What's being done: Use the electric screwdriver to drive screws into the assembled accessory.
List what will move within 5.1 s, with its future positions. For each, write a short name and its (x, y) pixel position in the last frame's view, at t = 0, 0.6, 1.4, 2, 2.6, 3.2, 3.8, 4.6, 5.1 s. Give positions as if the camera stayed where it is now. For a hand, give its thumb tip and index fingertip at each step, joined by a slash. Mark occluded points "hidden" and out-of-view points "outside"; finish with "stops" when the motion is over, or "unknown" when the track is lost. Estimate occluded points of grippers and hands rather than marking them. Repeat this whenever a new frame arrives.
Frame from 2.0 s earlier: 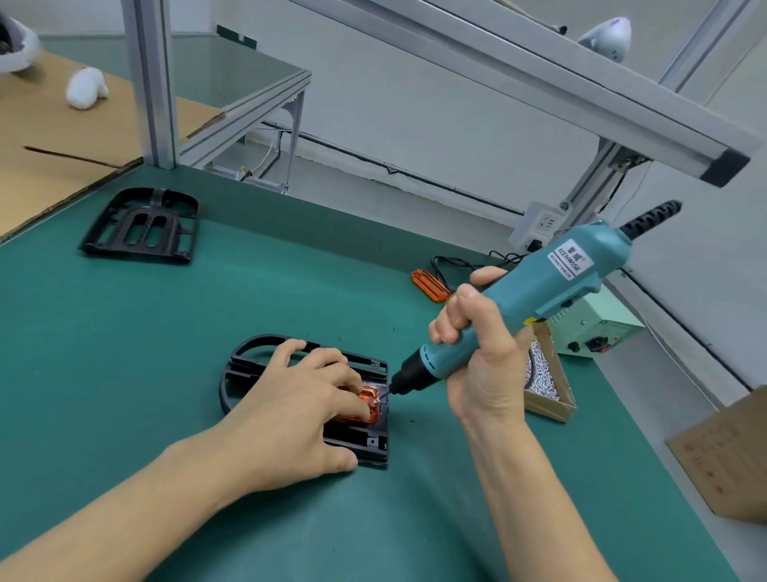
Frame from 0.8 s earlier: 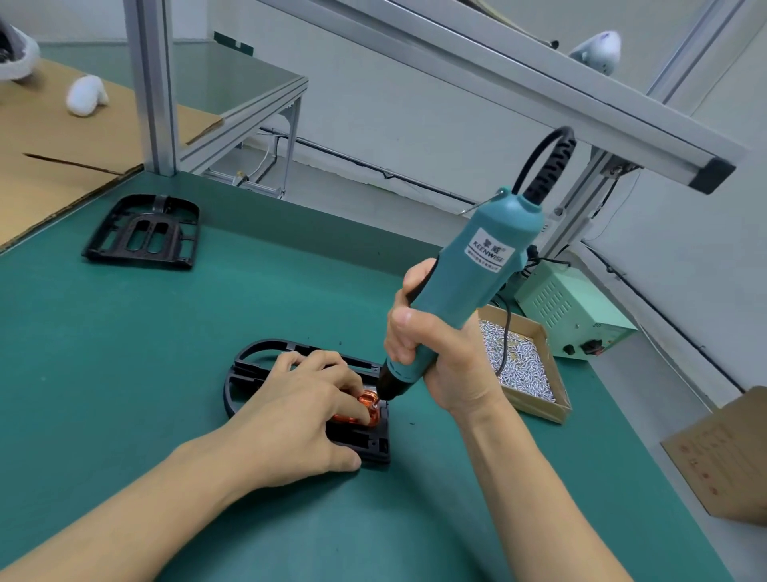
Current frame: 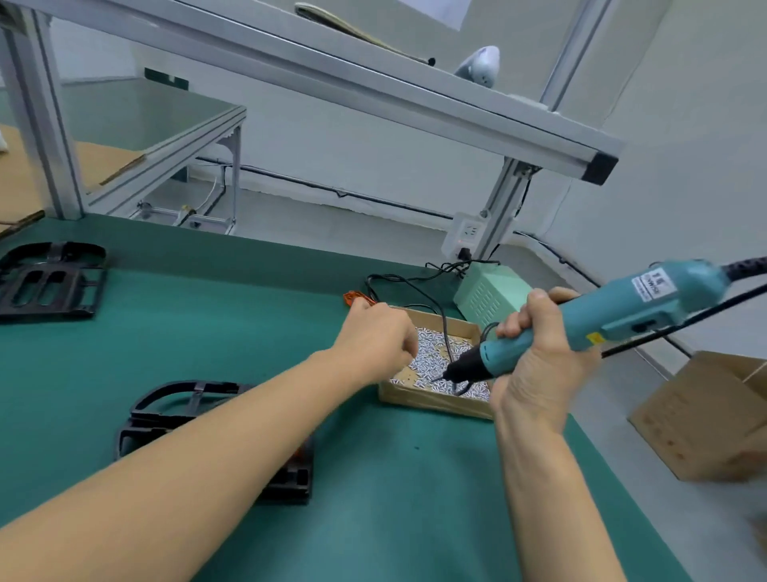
teal electric screwdriver: (593, 318) (600, 334) (595, 329) (594, 335) (604, 332) (555, 307) (532, 298) (437, 300) (346, 299)
small silver screw: hidden hidden hidden hidden hidden (337, 360) (322, 362) (255, 399) (209, 428)
left hand: (413, 344)/(420, 351) (421, 369)/(428, 378) (413, 366)/(410, 378) (427, 377)/(431, 381) (436, 348)/(437, 352) (334, 374)/(341, 370) (321, 375)/(329, 372) (221, 454)/(252, 364) (227, 498)/(251, 376)
right hand: (527, 292)/(548, 299) (535, 308)/(554, 315) (529, 306)/(545, 313) (530, 312)/(548, 319) (537, 308)/(557, 315) (504, 265)/(528, 276) (473, 268)/(495, 263) (380, 285)/(398, 277) (283, 305)/(298, 296)

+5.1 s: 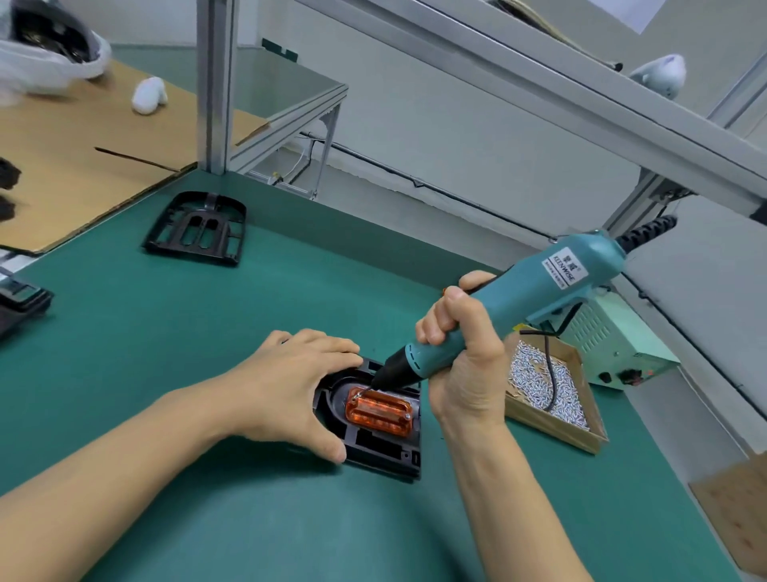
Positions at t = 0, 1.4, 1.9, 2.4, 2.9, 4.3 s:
teal electric screwdriver: (509, 302) (448, 277) (470, 286) (484, 291) (490, 297) outside
right hand: (441, 295)/(460, 289) (376, 298)/(396, 295) (388, 296)/(409, 278) (391, 297)/(412, 282) (401, 299)/(427, 286) (677, 347)/(697, 337)

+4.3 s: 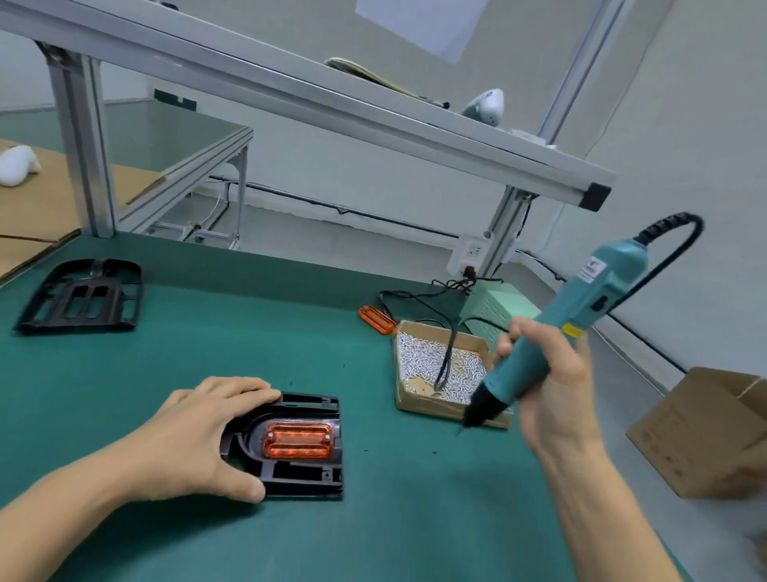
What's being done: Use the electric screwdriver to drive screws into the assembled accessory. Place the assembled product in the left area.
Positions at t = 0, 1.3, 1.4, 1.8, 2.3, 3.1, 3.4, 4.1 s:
teal electric screwdriver: (561, 325) (419, 436) (419, 436) (419, 436) (419, 436) hidden hidden hidden
black plastic frame with orange reflector: (271, 442) (292, 421) (298, 420) (277, 346) (79, 309) outside outside outside
left hand: (263, 498)/(289, 384) (261, 468)/(316, 339) (258, 470)/(326, 338) (223, 359)/(217, 252) (26, 347)/outside unknown
right hand: (514, 323)/(533, 312) (351, 385)/(350, 347) (323, 382)/(315, 356) (319, 340)/(298, 327) (142, 303)/(132, 270) outside outside outside

